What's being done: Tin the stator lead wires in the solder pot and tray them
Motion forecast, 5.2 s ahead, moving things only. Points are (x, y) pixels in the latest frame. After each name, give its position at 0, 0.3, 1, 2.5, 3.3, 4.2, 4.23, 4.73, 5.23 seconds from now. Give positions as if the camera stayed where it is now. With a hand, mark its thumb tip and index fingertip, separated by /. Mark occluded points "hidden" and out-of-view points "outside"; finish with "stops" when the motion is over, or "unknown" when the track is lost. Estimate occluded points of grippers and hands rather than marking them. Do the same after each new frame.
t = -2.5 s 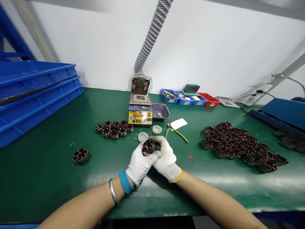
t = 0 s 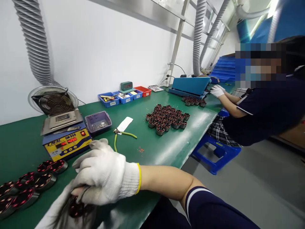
black stator with copper windings: (78, 205) (93, 191) (98, 188) (107, 157) (76, 150) (58, 100) (58, 101) (61, 100) (68, 113)
right hand: (50, 199)/(57, 188) (58, 196)/(64, 188) (95, 195)/(73, 190) (99, 167)/(95, 154) (81, 156)/(75, 145) (45, 105)/(44, 106) (47, 107)/(46, 107) (40, 107)/(52, 105) (51, 123)/(61, 116)

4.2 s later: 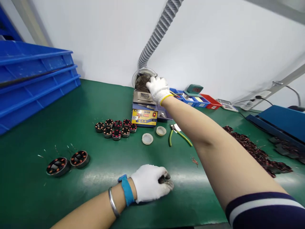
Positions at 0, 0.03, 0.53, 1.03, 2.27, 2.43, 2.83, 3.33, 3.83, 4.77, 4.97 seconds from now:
black stator with copper windings: (150, 85) (149, 86) (151, 85) (160, 100) (92, 159) stops
black stator with copper windings: hidden hidden hidden hidden (226, 150) (226, 149) (227, 148) (150, 167) (151, 168) (156, 167) (157, 172)
left hand: (158, 185)/(154, 180) (158, 185)/(154, 180) (157, 182)/(154, 180) (153, 163)/(148, 159) (141, 186)/(143, 165) (158, 191)/(163, 173) (155, 186)/(155, 172) (130, 147)/(138, 153) unknown
right hand: (137, 85)/(134, 85) (137, 86)/(134, 86) (134, 85)/(138, 86) (140, 101)/(144, 98) (192, 143)/(199, 136) (194, 143)/(201, 137) (194, 143)/(199, 138) (142, 183)/(138, 150) (149, 160)/(147, 163) (154, 165)/(151, 168) (164, 159)/(163, 164)

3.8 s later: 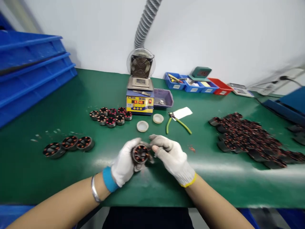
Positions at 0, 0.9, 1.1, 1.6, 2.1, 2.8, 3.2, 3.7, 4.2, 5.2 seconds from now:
black stator with copper windings: (141, 153) (143, 151) (143, 156) (147, 158) (154, 150) (154, 130) (154, 122) (155, 112) (147, 70) (152, 110)
right hand: (140, 145)/(138, 149) (140, 150)/(135, 152) (151, 144)/(149, 148) (137, 162)/(131, 145) (141, 158)/(139, 138) (139, 135)/(138, 121) (140, 129)/(137, 115) (140, 113)/(135, 108) (133, 72)/(130, 74) (130, 124)/(136, 110)

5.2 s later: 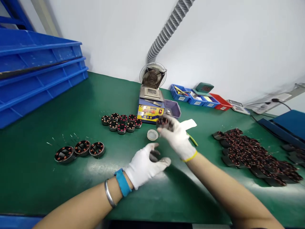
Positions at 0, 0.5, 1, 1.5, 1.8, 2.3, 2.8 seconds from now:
black stator with copper windings: (164, 123) (160, 156) (154, 160) (154, 160) (151, 162) (156, 157) (130, 153)
left hand: (155, 159)/(146, 146) (147, 157)/(145, 141) (123, 127)/(126, 128) (145, 146)/(137, 141) (130, 135)/(133, 134) (145, 164)/(143, 146) (119, 165)/(112, 158)
right hand: (143, 134)/(147, 120) (139, 160)/(142, 141) (135, 164)/(137, 144) (137, 163)/(138, 141) (136, 165)/(137, 142) (139, 159)/(142, 139) (135, 177)/(137, 142)

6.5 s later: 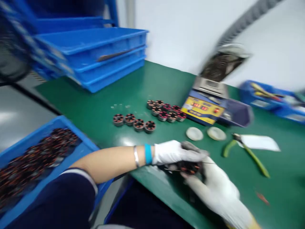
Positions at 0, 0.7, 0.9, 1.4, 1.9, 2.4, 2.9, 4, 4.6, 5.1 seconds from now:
black stator with copper windings: (190, 167) (210, 173) (212, 177) (218, 177) (216, 174) (227, 150) (223, 139) hidden (253, 66) (217, 93)
left hand: (192, 154)/(185, 165) (178, 143)/(176, 133) (179, 156)/(167, 160) (180, 145)/(167, 149) (172, 139)/(165, 141) (180, 169)/(174, 168) (183, 171)/(173, 169) (184, 170)/(176, 169) (184, 172)/(176, 169) (186, 174)/(175, 171)
right hand: (175, 167)/(176, 147) (194, 167)/(192, 148) (193, 168)/(192, 151) (201, 167)/(201, 151) (194, 164)/(201, 148) (195, 143)/(203, 128) (196, 136)/(200, 122) unknown

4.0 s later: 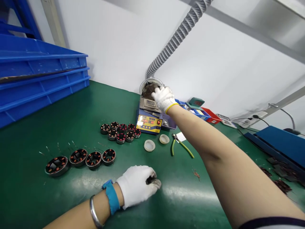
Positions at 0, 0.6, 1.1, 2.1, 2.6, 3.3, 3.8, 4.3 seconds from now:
black stator with copper windings: (94, 160) (94, 160) (94, 160) (94, 160) (94, 160) (95, 161) (94, 168) (94, 164)
black stator with copper windings: (109, 156) (109, 156) (109, 156) (109, 156) (109, 156) (109, 156) (112, 167) (113, 169)
black stator with copper windings: hidden (157, 93) (147, 110) (118, 159) (119, 156) (123, 154) stops
left hand: (145, 181)/(140, 182) (145, 183)/(140, 183) (147, 184)/(139, 186) (147, 221)/(134, 203) (106, 160)/(105, 151) (98, 154)/(78, 143) (100, 170)/(83, 156) (97, 185)/(88, 163)

